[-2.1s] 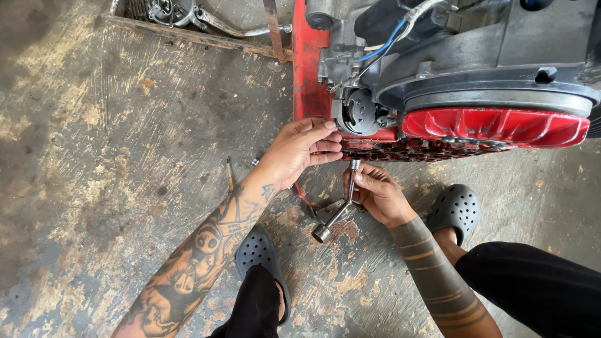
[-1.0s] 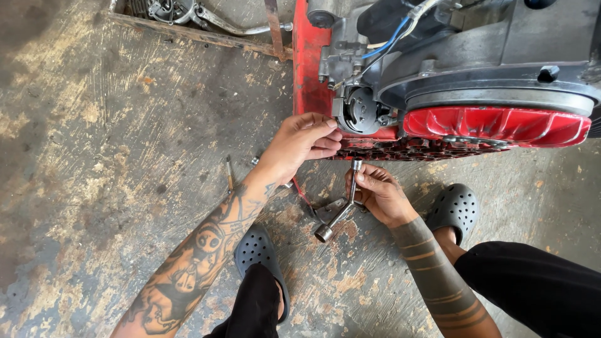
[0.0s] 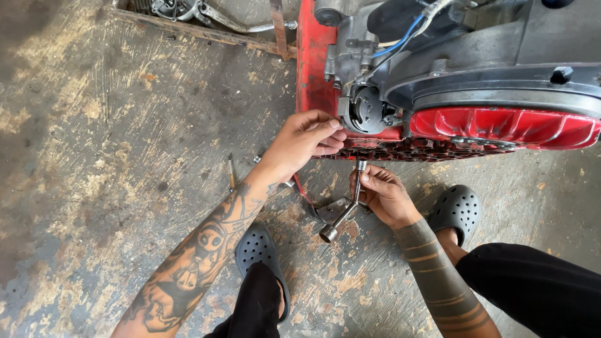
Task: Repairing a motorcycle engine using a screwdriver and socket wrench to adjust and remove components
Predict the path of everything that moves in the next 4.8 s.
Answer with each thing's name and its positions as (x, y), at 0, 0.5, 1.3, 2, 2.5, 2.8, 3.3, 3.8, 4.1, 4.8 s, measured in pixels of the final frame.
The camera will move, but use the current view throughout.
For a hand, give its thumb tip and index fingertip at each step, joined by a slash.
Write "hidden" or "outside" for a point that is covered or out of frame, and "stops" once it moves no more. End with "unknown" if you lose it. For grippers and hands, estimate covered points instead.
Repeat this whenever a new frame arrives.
Y-shaped socket wrench: (355, 202) (356, 202) (395, 199) (419, 202) (399, 203) (363, 179) (359, 163) (355, 157) stops
left hand: (338, 124)/(341, 128) (343, 130)/(344, 133) (294, 214)/(289, 208) (320, 177)/(318, 173) (337, 161)/(333, 155) (371, 199)/(359, 170) (369, 210)/(363, 168) (352, 183)/(356, 155) (378, 185)/(367, 153) (327, 152)/(341, 158)
right hand: (364, 175)/(360, 179) (364, 174)/(359, 179) (413, 175)/(408, 178) (438, 179)/(433, 183) (413, 175)/(407, 177) (368, 144)/(357, 148) (355, 125)/(342, 130) (356, 119)/(343, 122) (352, 116)/(341, 121) (368, 132)/(360, 136)

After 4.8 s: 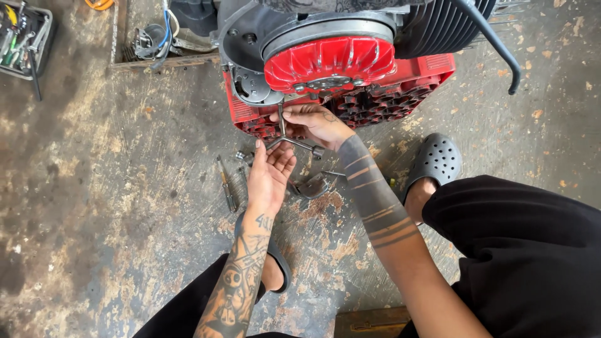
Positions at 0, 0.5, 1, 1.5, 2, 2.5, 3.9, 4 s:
left hand: (257, 141)/(278, 143) (297, 172)/(297, 176) (300, 147)/(285, 135) (258, 141)/(310, 156) (281, 154)/(282, 158) (282, 158)/(285, 159) (270, 137)/(270, 138) (260, 136)/(261, 138)
right hand: (281, 114)/(278, 119) (281, 113)/(286, 119) (278, 115)/(284, 121) (286, 114)/(291, 121) (282, 117)/(291, 121) (281, 123)/(288, 124) (292, 113)/(286, 125) (298, 129)/(291, 139)

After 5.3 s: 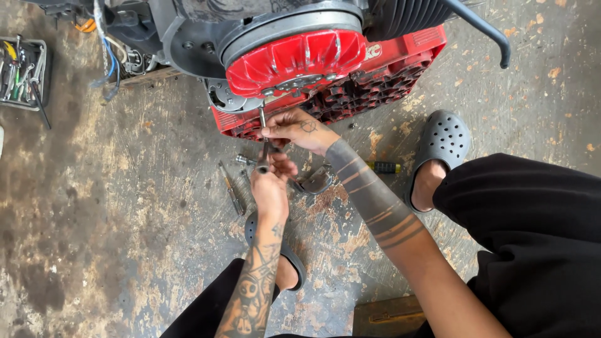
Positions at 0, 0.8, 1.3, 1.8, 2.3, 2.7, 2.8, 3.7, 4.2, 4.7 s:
Y-shaped socket wrench: (266, 144) (271, 145) (264, 145) (264, 144) (269, 144) (268, 145) (271, 144) (272, 145) (274, 148) (282, 155)
left hand: (263, 153)/(280, 153) (281, 150)/(268, 143) (257, 156)/(274, 158) (281, 158)/(250, 156) (278, 148)/(267, 142) (250, 152)/(273, 155) (250, 153)/(269, 160) (249, 127)/(249, 113) (259, 121)/(258, 112) (265, 118)/(265, 102)
right hand: (260, 132)/(270, 140) (258, 134)/(270, 138) (260, 134)/(267, 140) (256, 133)/(268, 139) (257, 134)/(268, 141) (261, 132)/(271, 138) (263, 131)/(273, 137) (262, 130)/(271, 136) (262, 135)/(277, 136) (271, 146)/(286, 147)

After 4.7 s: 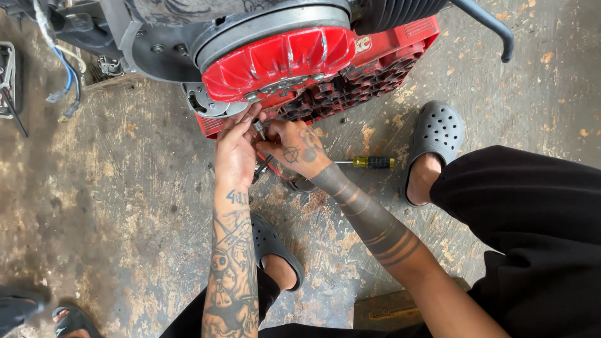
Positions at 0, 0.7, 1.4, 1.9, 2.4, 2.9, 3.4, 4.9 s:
Y-shaped socket wrench: (269, 155) (283, 153) (291, 151) (292, 150) (294, 150) (297, 149) (301, 149) (316, 154)
left hand: (249, 118)/(249, 102) (246, 121)/(248, 103) (251, 117)/(252, 104) (253, 116)/(254, 103) (262, 118)/(264, 104) (257, 120)/(258, 97) (246, 119)/(246, 105) (244, 101)/(246, 101)
right hand: (258, 147)/(273, 147) (271, 145)/(288, 144) (281, 138)/(294, 141) (283, 141)/(297, 142) (287, 140)/(298, 140) (291, 139)/(300, 140) (294, 140)/(305, 141) (306, 146)/(320, 146)

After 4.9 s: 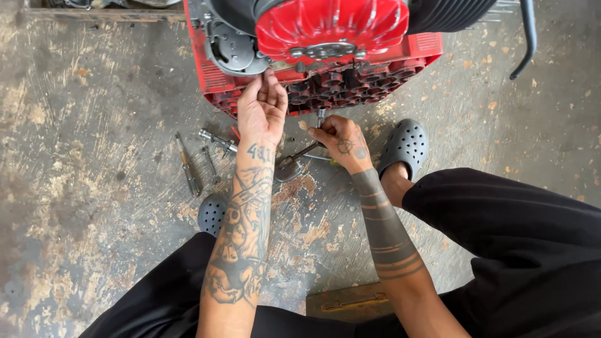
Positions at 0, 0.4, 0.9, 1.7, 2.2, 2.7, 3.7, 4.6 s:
Y-shaped socket wrench: (316, 144) (311, 149) (311, 150) (344, 139) (357, 128) (360, 120) (340, 137) (340, 137)
round metal gear selector box: (235, 52) (235, 52) (235, 52) (235, 52) (235, 52) (235, 52) (235, 52) (244, 65)
small metal nut: (269, 70) (277, 68) (277, 71) (278, 102) hidden hidden (289, 146) (289, 146)
left hand: (259, 73)/(259, 74) (268, 72)/(266, 72) (270, 73)/(272, 72) (276, 100)/(278, 102) (290, 146)/(287, 151) (288, 146)/(286, 150) (166, 95)/(163, 93) (232, 38)/(211, 54)
right hand: (310, 133)/(321, 137) (313, 134)/(323, 139) (315, 133)/(325, 139) (341, 129)/(350, 135) (356, 130)/(361, 140) (362, 126)/(365, 137) (357, 107)/(354, 105) (318, 72)/(288, 61)

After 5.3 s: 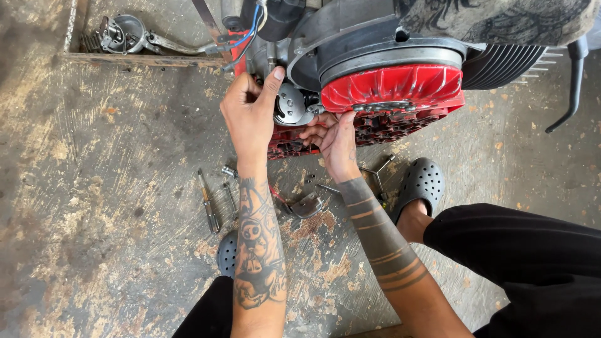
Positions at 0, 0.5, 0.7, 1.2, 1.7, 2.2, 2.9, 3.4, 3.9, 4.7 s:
left hand: (282, 72)/(263, 101) (282, 71)/(263, 107) (282, 70)/(264, 106) (281, 71)/(260, 104) (282, 70)/(266, 108) (287, 102)/(276, 100) (284, 104)/(280, 108) (278, 108)/(271, 99) (274, 106)/(268, 97) (295, 124)/(267, 96)
right hand: (354, 115)/(320, 105) (355, 112)/(311, 126) (357, 112)/(312, 123) (353, 112)/(321, 123) (353, 113)/(316, 122) (354, 112)/(311, 121) (346, 115)/(319, 97) (349, 114)/(315, 98) (346, 113)/(313, 101) (330, 104)/(312, 100)

